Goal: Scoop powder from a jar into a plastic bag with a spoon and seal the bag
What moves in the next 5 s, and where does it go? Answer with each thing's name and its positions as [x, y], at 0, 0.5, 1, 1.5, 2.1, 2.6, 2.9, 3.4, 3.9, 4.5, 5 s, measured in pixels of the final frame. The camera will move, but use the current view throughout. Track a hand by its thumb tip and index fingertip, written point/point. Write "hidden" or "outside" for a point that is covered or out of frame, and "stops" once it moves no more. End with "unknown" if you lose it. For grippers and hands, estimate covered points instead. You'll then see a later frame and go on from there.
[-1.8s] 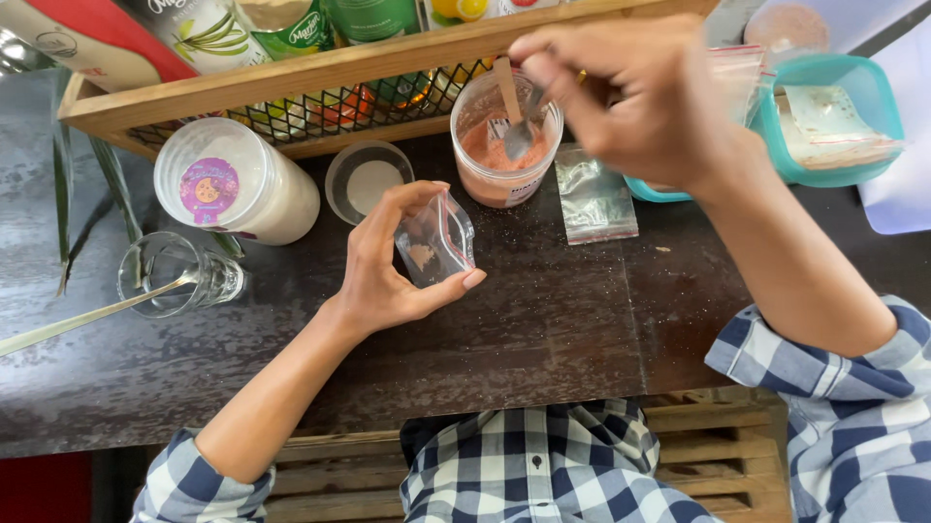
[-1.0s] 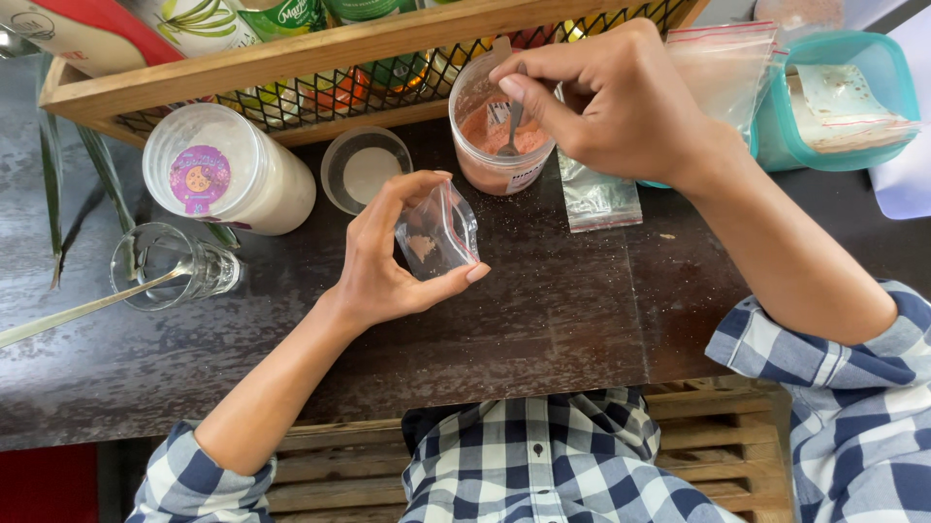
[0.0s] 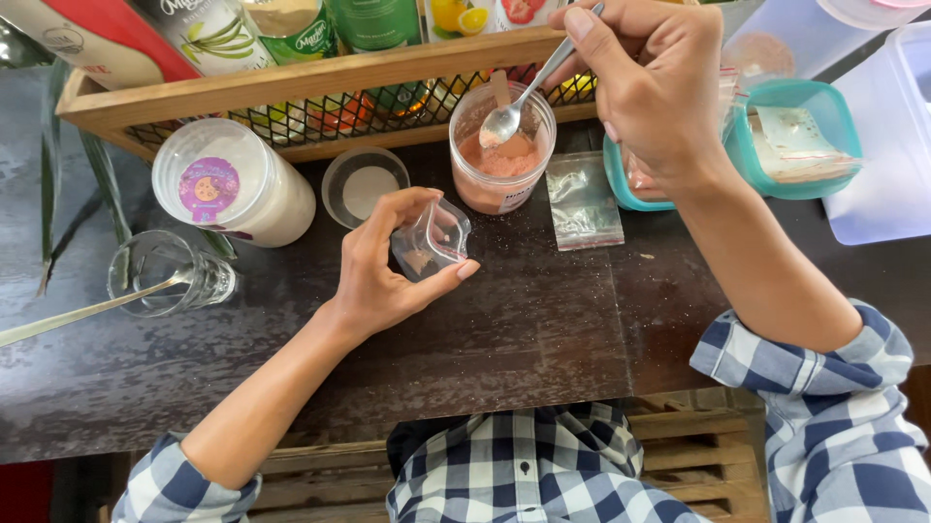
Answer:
small clear zip bag: [432, 238] [425, 239] [420, 241] [416, 238] [419, 254] [417, 250] [421, 241] [441, 247] [450, 255] [441, 239] [430, 234]
small metal spoon: [535, 81] [512, 115] [491, 156] [429, 237] [431, 241] [433, 244] [440, 216] [493, 157] [511, 119] [507, 142] [504, 138]
left hand: [475, 262]/[436, 200] [471, 259]/[429, 200] [468, 264]/[422, 199] [466, 263]/[415, 196] [464, 278]/[426, 206] [463, 277]/[425, 205] [460, 272]/[420, 196] [475, 282]/[438, 207] [486, 289]/[455, 212] [481, 268]/[441, 202] [474, 252]/[432, 191]
right hand: [569, 8]/[552, 52] [549, 44]/[528, 62] [527, 96]/[513, 109] [467, 233]/[448, 226] [454, 268]/[430, 251] [452, 259]/[429, 245] [474, 209]/[454, 190] [531, 118]/[509, 107] [523, 74]/[517, 85] [498, 116]/[492, 120] [505, 101]/[494, 107]

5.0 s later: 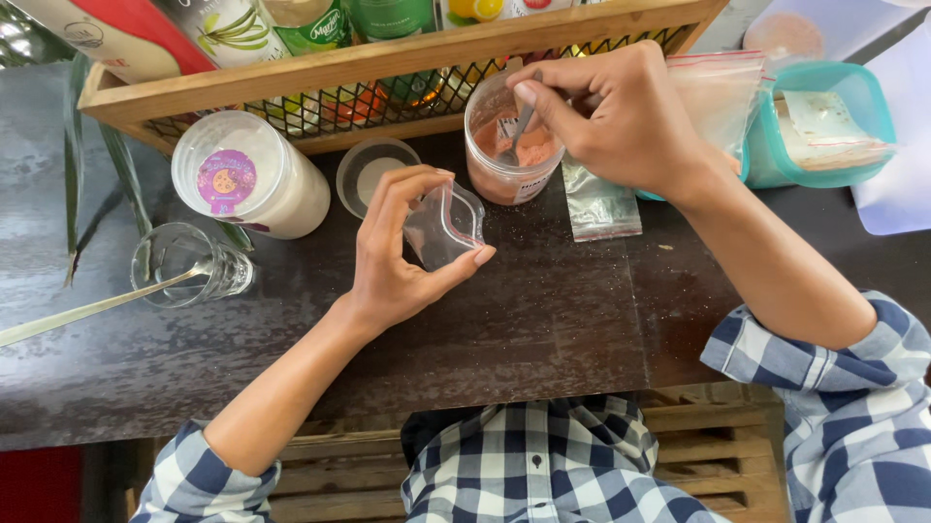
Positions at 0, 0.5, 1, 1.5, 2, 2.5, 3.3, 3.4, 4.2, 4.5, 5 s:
small clear zip bag: [444, 225] [451, 234] [492, 235] [482, 228] [474, 220] [476, 227] stops
small metal spoon: [519, 126] [531, 101] [578, 72] [605, 95] [560, 148] [555, 190] [509, 227] [507, 239] [540, 201] [583, 83] [550, 101]
left hand: [488, 244]/[446, 181] [493, 251]/[454, 190] [527, 258]/[499, 186] [517, 244]/[481, 186] [519, 240]/[479, 180] [526, 244]/[480, 177] [522, 244]/[479, 183] [522, 244]/[479, 182] [526, 246]/[483, 176] [518, 243]/[478, 181] [519, 247]/[477, 186]
right hand: [521, 88]/[509, 95] [552, 44]/[540, 93] [643, 22]/[601, 29] [686, 56]/[638, 50] [620, 122]/[598, 113] [602, 171]/[590, 160] [549, 247]/[528, 244] [544, 262]/[517, 258] [588, 188]/[572, 176] [648, 40]/[608, 54] [555, 41]/[577, 100]

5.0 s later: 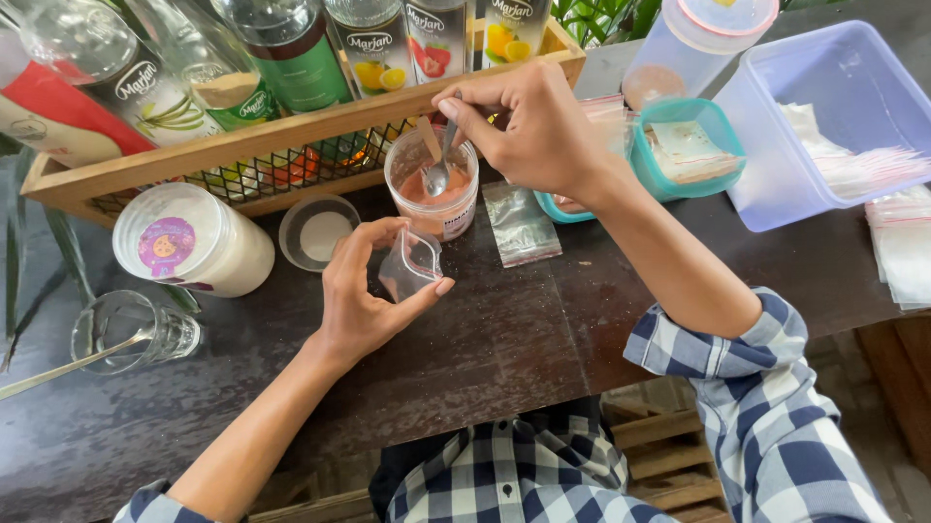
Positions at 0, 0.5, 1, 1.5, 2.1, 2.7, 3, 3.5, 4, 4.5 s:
small clear zip bag: [410, 264] [401, 267] [398, 262] [401, 268] [394, 261] [379, 262] [378, 257] [373, 255] [399, 262] [397, 264]
small metal spoon: [445, 150] [443, 173] [444, 174] [445, 157] [439, 135] [412, 192] [396, 214] [376, 245] [442, 139] [455, 104]
left hand: [447, 278]/[401, 228] [443, 278]/[399, 231] [438, 272]/[396, 225] [442, 279]/[400, 227] [416, 259]/[388, 223] [392, 275]/[385, 220] [388, 273]/[383, 219] [382, 268]/[380, 217] [426, 276]/[391, 223] [437, 273]/[401, 230]
right hand: [440, 103]/[467, 147] [432, 126]/[452, 164] [433, 145]/[443, 184] [440, 117]/[448, 148] [459, 75]/[463, 115] [433, 145]/[425, 154] [423, 184]/[409, 183] [437, 250]/[411, 249] [489, 105]/[466, 102] [493, 71]/[521, 143]

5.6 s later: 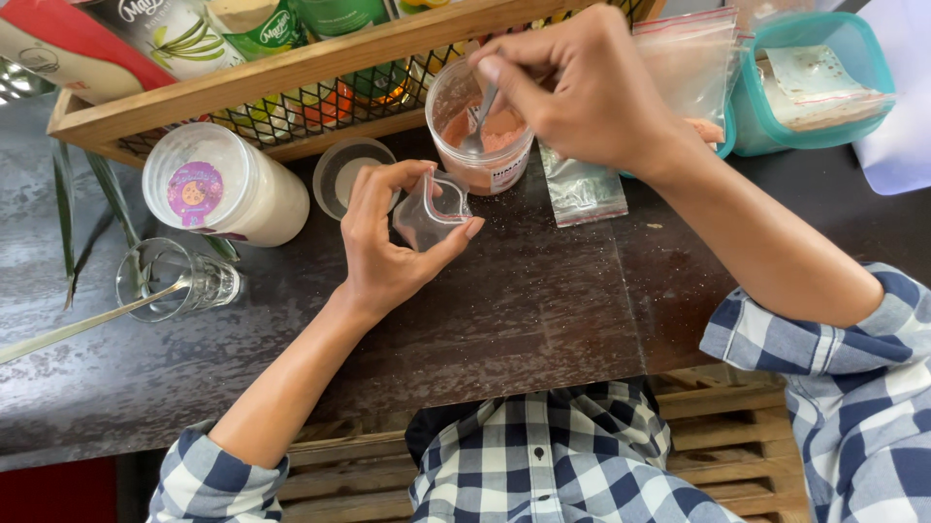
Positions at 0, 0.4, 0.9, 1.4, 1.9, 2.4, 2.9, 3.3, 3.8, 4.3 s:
small metal spoon: [483, 115] [501, 50] [478, 93] [446, 170] [390, 224] [429, 191] [489, 51] [497, 114] [486, 123] [502, 84]
left hand: [477, 215]/[430, 171] [473, 214]/[423, 169] [470, 219]/[416, 167] [462, 217]/[400, 157] [451, 221]/[401, 160] [456, 221]/[403, 161] [474, 237]/[418, 171] [485, 249]/[431, 184] [484, 243]/[428, 179] [483, 239]/[431, 177]
right hand: [476, 63]/[485, 110] outside [518, 12]/[506, 49] [492, 136]/[481, 136] [459, 297]/[416, 260] [474, 182]/[454, 183] outside/[535, 37] [491, 67]/[499, 111] [479, 77]/[482, 111] [501, 23]/[508, 63]

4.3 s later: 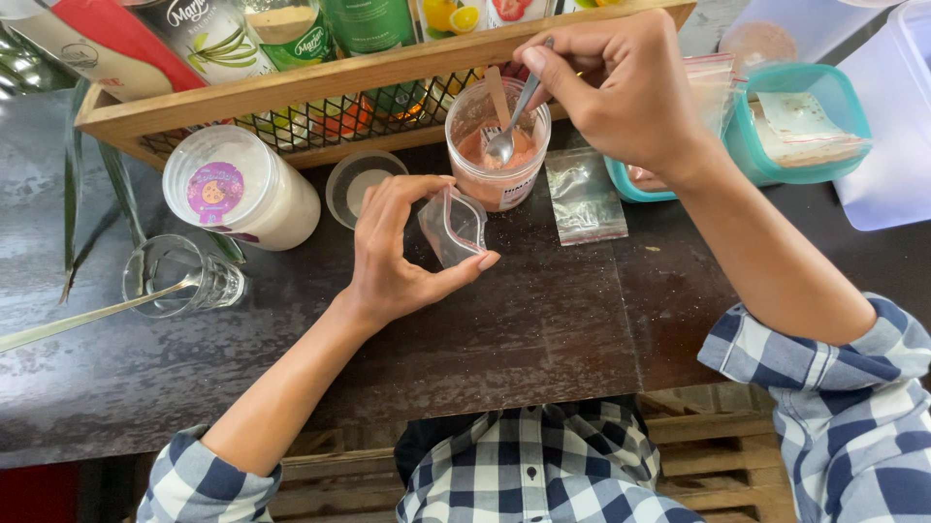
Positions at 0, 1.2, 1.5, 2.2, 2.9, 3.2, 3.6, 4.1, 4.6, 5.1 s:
small clear zip bag: [452, 227] [446, 219] [437, 219] [434, 216] [436, 223] [438, 222] [444, 221] [454, 225] [457, 232] [447, 228]
small metal spoon: [519, 108] [498, 139] [475, 166] [437, 204] [460, 198] [475, 167] [508, 127] [500, 141] [528, 88] [512, 116]
left hand: [494, 252]/[447, 190] [480, 233]/[440, 180] [473, 229]/[433, 173] [461, 219]/[429, 174] [469, 230]/[439, 181] [473, 229]/[440, 179] [474, 229]/[439, 177] [488, 242]/[449, 188] [495, 251]/[457, 197] [482, 240]/[443, 190]
right hand: [523, 53]/[526, 89] [521, 88]/[508, 99] [499, 124]/[487, 123] [491, 233]/[468, 226] [484, 181]/[470, 176] [515, 130]/[494, 133] [514, 74]/[504, 93] [497, 100]/[491, 124] [546, 23]/[535, 54] [553, 42]/[530, 62]

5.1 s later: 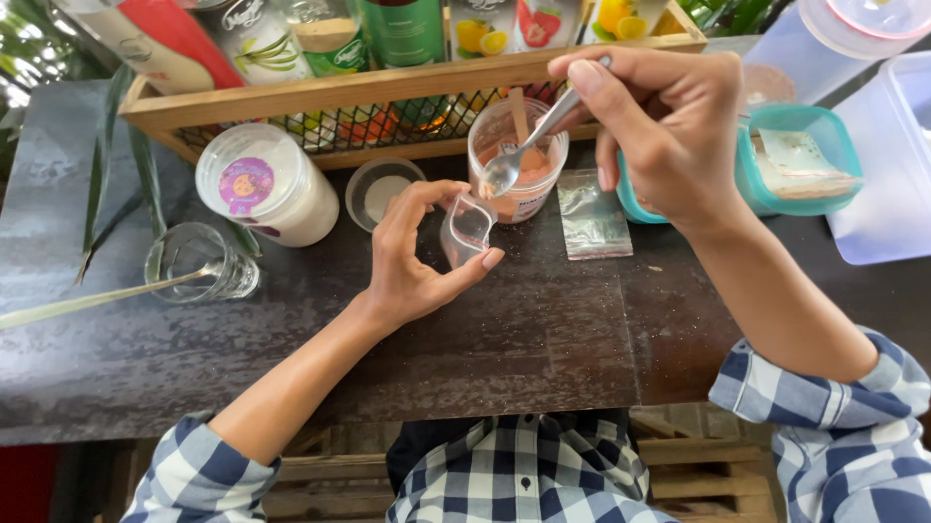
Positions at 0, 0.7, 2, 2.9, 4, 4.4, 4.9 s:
small metal spoon: [538, 131] [464, 223] [521, 156] [568, 65] [526, 146] [511, 166] [494, 189]
left hand: [498, 246]/[465, 197] [481, 231]/[456, 183] [507, 261]/[476, 211] [493, 240]/[464, 188] [483, 238]/[458, 183] stops
right hand: [583, 66]/[558, 83] [507, 236]/[482, 226] [521, 126]/[514, 131] [619, 14]/[592, 30] [570, 103]/[585, 149] [553, 138]/[560, 161] [541, 173]/[525, 163]

